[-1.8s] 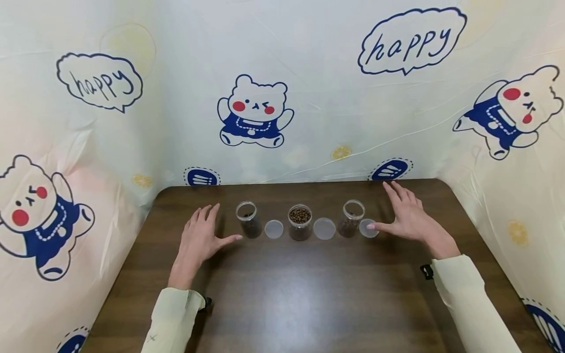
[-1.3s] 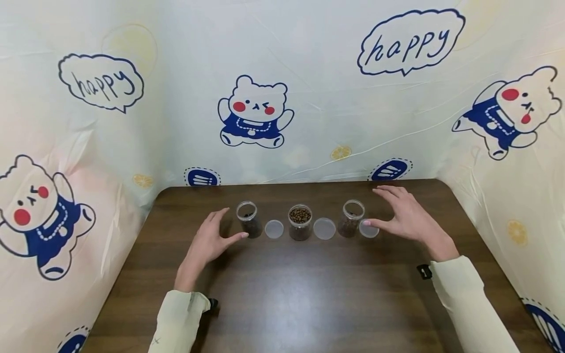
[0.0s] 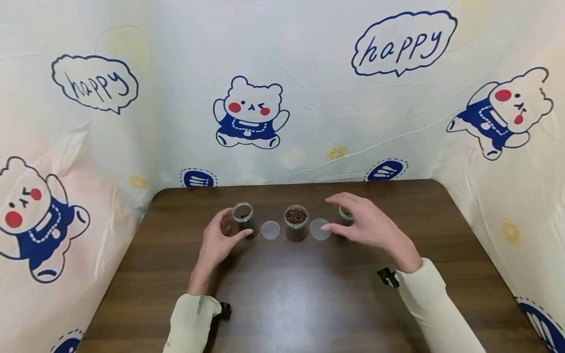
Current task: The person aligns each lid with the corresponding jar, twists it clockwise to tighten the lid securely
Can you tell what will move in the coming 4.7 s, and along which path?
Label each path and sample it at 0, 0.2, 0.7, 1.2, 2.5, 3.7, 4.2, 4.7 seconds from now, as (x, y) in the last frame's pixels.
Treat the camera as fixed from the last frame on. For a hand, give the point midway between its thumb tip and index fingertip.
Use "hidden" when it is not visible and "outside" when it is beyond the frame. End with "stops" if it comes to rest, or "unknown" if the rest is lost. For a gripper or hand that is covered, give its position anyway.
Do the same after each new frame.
right hand: (317, 216) (306, 220) (284, 221) (265, 226) (247, 236) (255, 238) (254, 239) (258, 246)

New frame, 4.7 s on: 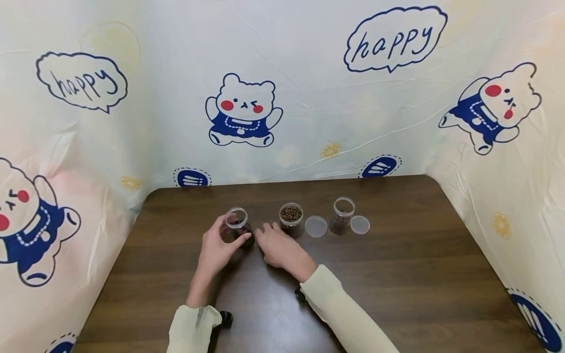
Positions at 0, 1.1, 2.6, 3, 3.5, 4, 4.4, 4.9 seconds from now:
clear plastic jar of dark beans: (238, 225) (269, 246) (291, 249) stops
round translucent plastic lid: hidden (301, 257) (318, 256) (320, 256) (320, 257) (325, 255) stops
left hand: (234, 226) (264, 247) (287, 249) stops
right hand: (253, 244) (293, 260) (310, 256) (311, 254) (314, 256) (317, 258) (316, 257) (314, 253)

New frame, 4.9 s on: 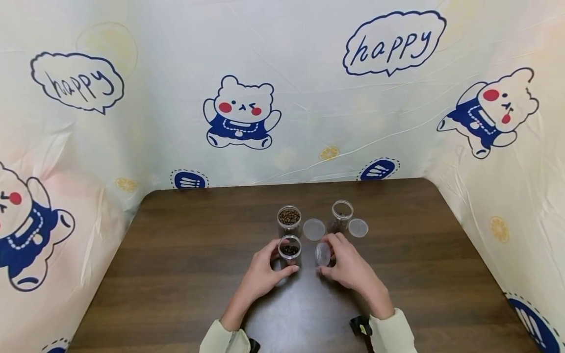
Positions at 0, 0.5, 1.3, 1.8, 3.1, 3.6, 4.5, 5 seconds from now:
round translucent plastic lid: (323, 255) (316, 242) (292, 244) stops
right hand: (312, 257) (303, 244) (280, 246) stops

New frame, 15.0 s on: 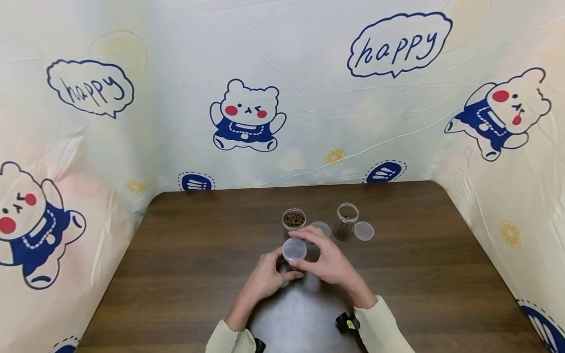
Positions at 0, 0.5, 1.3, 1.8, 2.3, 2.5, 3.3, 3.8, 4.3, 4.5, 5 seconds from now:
clear plastic jar of dark beans: (293, 261) (294, 261) (294, 261) (294, 262) (294, 261) (294, 262) (293, 261) (287, 257) (269, 250) (260, 246) (240, 240)
round translucent plastic lid: (294, 249) (294, 249) (294, 249) (295, 250) (295, 249) (293, 250) (293, 250) (287, 246) (269, 239) (258, 235) (237, 229)
left hand: (293, 261) (293, 261) (292, 261) (291, 261) (288, 264) (288, 263) (287, 263) (280, 259) (263, 250) (251, 246) (233, 240)
right hand: (281, 249) (283, 246) (282, 248) (281, 251) (280, 250) (280, 252) (284, 259) (278, 254) (262, 247) (253, 241) (234, 235)

